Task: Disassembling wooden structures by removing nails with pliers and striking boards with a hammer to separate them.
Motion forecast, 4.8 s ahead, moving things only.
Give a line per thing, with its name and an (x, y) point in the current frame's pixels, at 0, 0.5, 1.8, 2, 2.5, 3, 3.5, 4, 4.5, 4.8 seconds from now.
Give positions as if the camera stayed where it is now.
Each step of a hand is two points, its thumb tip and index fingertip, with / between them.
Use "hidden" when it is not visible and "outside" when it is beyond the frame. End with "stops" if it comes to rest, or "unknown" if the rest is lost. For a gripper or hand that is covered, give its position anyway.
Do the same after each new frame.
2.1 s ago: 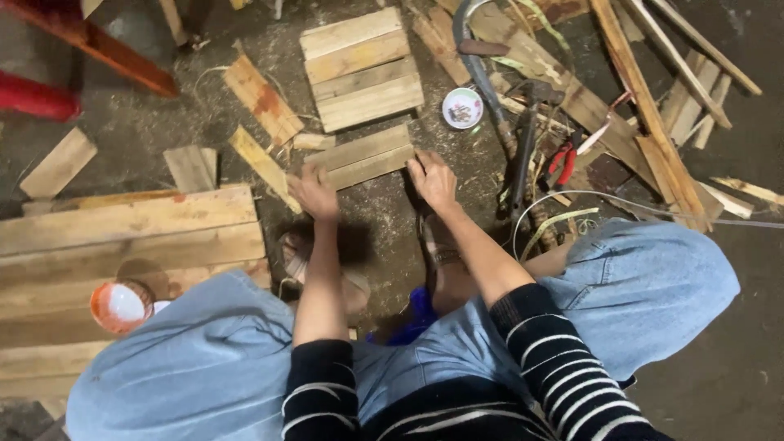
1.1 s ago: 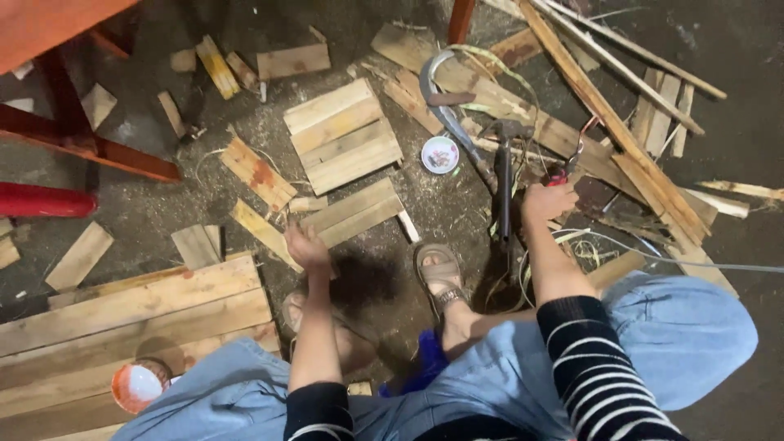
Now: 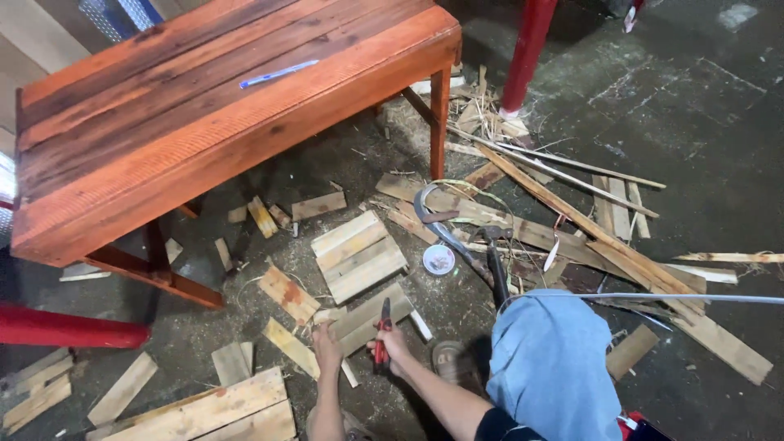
U-shaped wooden frame (slat nailed to two legs): (365, 311) (365, 311) (365, 311) (365, 311) (365, 311) (369, 317) (367, 322) (369, 323) (369, 335) (351, 345)
short flat wooden slat: (371, 328) (371, 328) (371, 328) (371, 328) (371, 328) (378, 346) (396, 365) (412, 394) stops
red-handled pliers: (383, 328) (384, 333) (386, 331) (386, 330) (387, 338) (393, 347) (406, 362) (409, 376) (416, 365) (413, 367)
left hand: (329, 332)/(332, 321) (331, 337)/(331, 326) (332, 334)/(334, 323) (332, 334)/(334, 324) (337, 338)/(336, 331) (339, 341)/(340, 335) (342, 347)/(345, 345) (344, 344)/(346, 342) (355, 357)/(354, 352) (334, 367)/(336, 362)
right hand: (379, 336)/(374, 324) (377, 338)/(374, 326) (380, 338)/(374, 324) (379, 338)/(375, 325) (381, 345)/(376, 328) (384, 355)/(380, 338) (407, 372)/(395, 363) (412, 378)/(410, 384) (420, 370)/(413, 370) (415, 371)/(404, 369)

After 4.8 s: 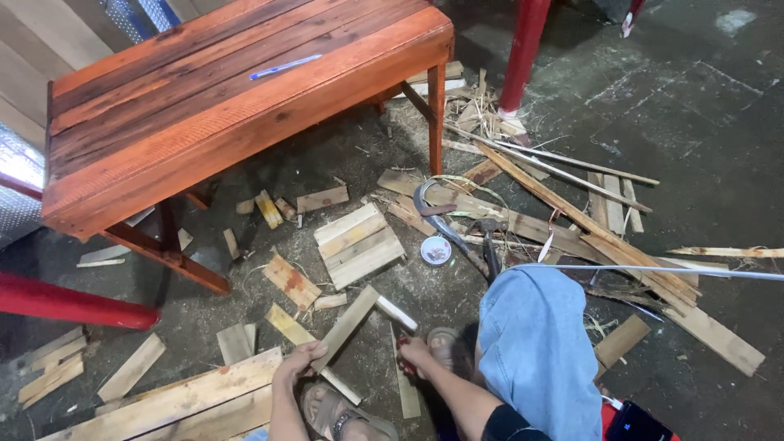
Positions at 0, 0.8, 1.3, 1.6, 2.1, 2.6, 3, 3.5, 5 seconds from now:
U-shaped wooden frame (slat nailed to two legs): (345, 327) (306, 307) (310, 285) (310, 275) (313, 267) (321, 270) (325, 293) (333, 286) (245, 297)
red-handled pliers: (403, 345) (395, 332) (390, 314) (380, 306) (372, 310) (379, 316) (384, 320) (391, 316) (346, 280)
left hand: (329, 348)/(332, 345) (319, 333)/(315, 335) (333, 306)/(330, 306) (331, 300)/(328, 304) (337, 296)/(339, 296) (350, 294)/(350, 296) (355, 295)/(357, 317) (365, 284)/(378, 284) (299, 262)/(292, 246)
right hand: (407, 353)/(396, 351) (392, 344)/(392, 333) (385, 331)/(385, 314) (381, 320)/(384, 316) (380, 330)/(382, 306) (394, 333)/(393, 318) (392, 340)/(395, 326) (396, 333)/(401, 321) (365, 302)/(349, 263)

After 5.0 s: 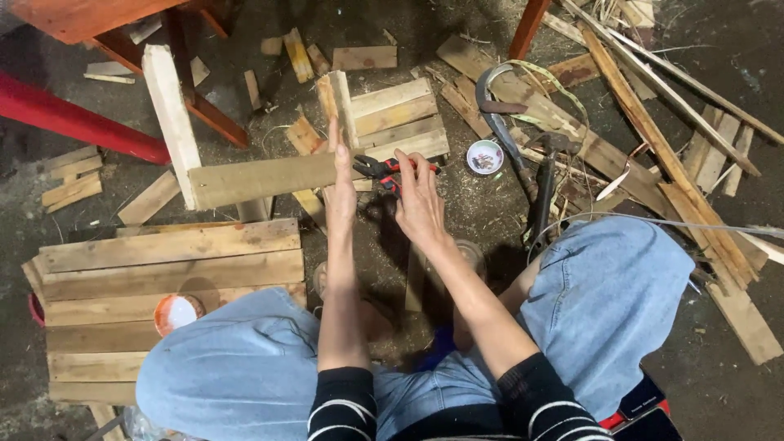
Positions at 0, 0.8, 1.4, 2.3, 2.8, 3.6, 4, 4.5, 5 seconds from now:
U-shaped wooden frame (slat nailed to two legs): (272, 179) (272, 185) (271, 172) (301, 156) (260, 178) (296, 168) (284, 187) (292, 170) (295, 187)
red-handled pliers: (387, 173) (385, 191) (384, 181) (385, 195) (386, 186) (386, 200) (393, 194) (390, 188) (390, 195)
left hand: (341, 143)/(333, 117) (339, 141)/(334, 117) (343, 148)/(337, 120) (348, 142)/(341, 120) (334, 146)/(329, 122) (362, 156)/(355, 136) (346, 146)/(339, 124) (355, 148)/(348, 126) (364, 144)/(349, 126)
right hand: (403, 203)/(396, 154) (384, 208)/(388, 195) (397, 204)/(394, 172) (396, 212)/(395, 196) (390, 203)/(393, 181) (392, 219)/(394, 205) (385, 204)/(390, 191) (393, 209)/(397, 182) (388, 212)/(391, 201)

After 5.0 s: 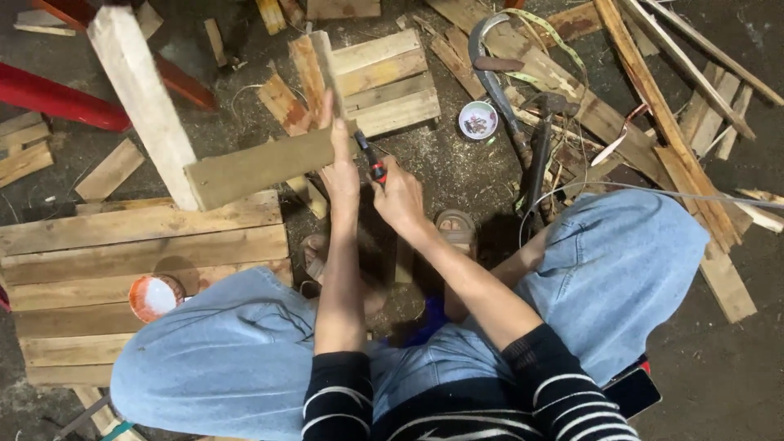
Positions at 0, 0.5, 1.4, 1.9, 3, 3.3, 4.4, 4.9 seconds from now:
U-shaped wooden frame (slat nailed to two legs): (270, 164) (265, 144) (287, 159) (255, 162) (274, 186) (269, 134) (265, 122) (261, 161)
red-handled pliers: (376, 168) (382, 159) (377, 175) (403, 144) (379, 166) (393, 163) (391, 150) (388, 161)
left hand: (346, 114)/(328, 91) (346, 121)/(334, 94) (352, 125)/(334, 103) (312, 114)/(313, 86) (345, 110)/(317, 99) (355, 120)/(347, 101) (351, 129)/(346, 108) (336, 131)/(321, 108)
right hand: (374, 186)/(378, 175) (385, 180)/(390, 151) (371, 187)/(376, 184) (394, 163)/(396, 130) (382, 190)/(378, 164) (401, 176)/(398, 157) (423, 161)/(396, 140) (406, 179)/(404, 161)

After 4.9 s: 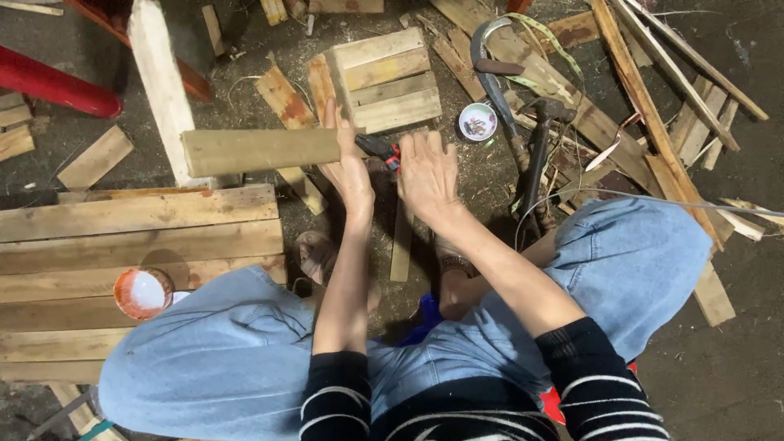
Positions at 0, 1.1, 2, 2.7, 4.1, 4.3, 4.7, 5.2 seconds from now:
U-shaped wooden frame (slat nailed to two legs): (267, 149) (280, 176) (272, 163) (275, 172) (299, 148) (310, 140) (303, 157) (276, 173)
red-handled pliers: (392, 156) (398, 148) (403, 145) (394, 162) (418, 143) (422, 143) (445, 181) (441, 188)
left hand: (345, 122)/(330, 98) (348, 125)/(327, 95) (349, 126)/(329, 96) (352, 123)/(343, 97) (327, 122)/(341, 124) (332, 122)/(344, 126) (333, 133)/(344, 137) (308, 143)/(316, 144)
right hand: (409, 175)/(408, 156) (405, 168)/(405, 137) (408, 163)/(412, 139) (402, 179)/(406, 163) (399, 151)/(401, 155) (405, 147)/(405, 152) (439, 193)/(449, 193) (522, 167)/(551, 169)

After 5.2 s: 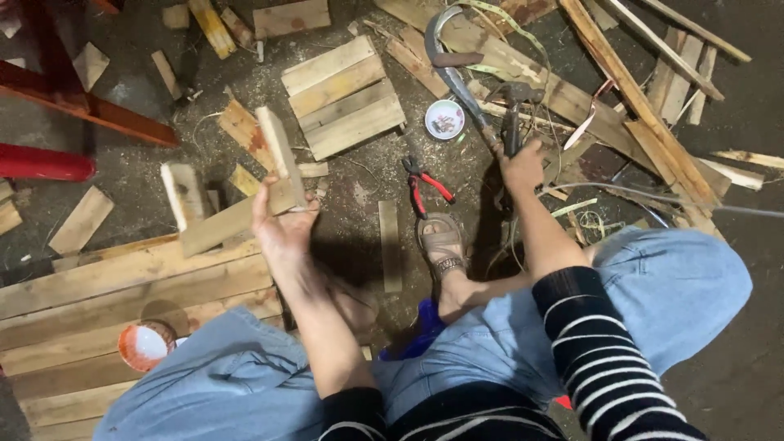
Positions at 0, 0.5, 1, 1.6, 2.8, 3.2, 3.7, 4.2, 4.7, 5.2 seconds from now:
U-shaped wooden frame (slat nailed to two legs): (239, 218) (209, 244) (203, 239) (191, 255) (175, 277) (187, 266) (188, 261) (233, 229) (238, 231) (248, 218)
dark-handled claw hammer: (512, 135) (522, 117) (393, 128) (281, 116) (34, 304) (236, 300) (212, 311) (222, 324) (226, 348) (173, 284)
left hand: (264, 182)/(275, 180) (227, 204)/(236, 201) (248, 195)/(260, 192) (243, 208)/(259, 202) (247, 217)/(253, 211) (250, 215)/(255, 216) (277, 227)/(281, 223) (294, 198)/(296, 197) (309, 211)/(317, 211) (318, 207)/(331, 209)
right hand: (500, 154)/(529, 152) (502, 149)/(518, 146) (407, 134)/(402, 121) (318, 123)/(311, 77) (267, 149)/(273, 145) (275, 187)/(277, 191) (264, 208)/(272, 215) (274, 237)/(283, 239) (277, 268)/(297, 256) (287, 208)/(259, 216)

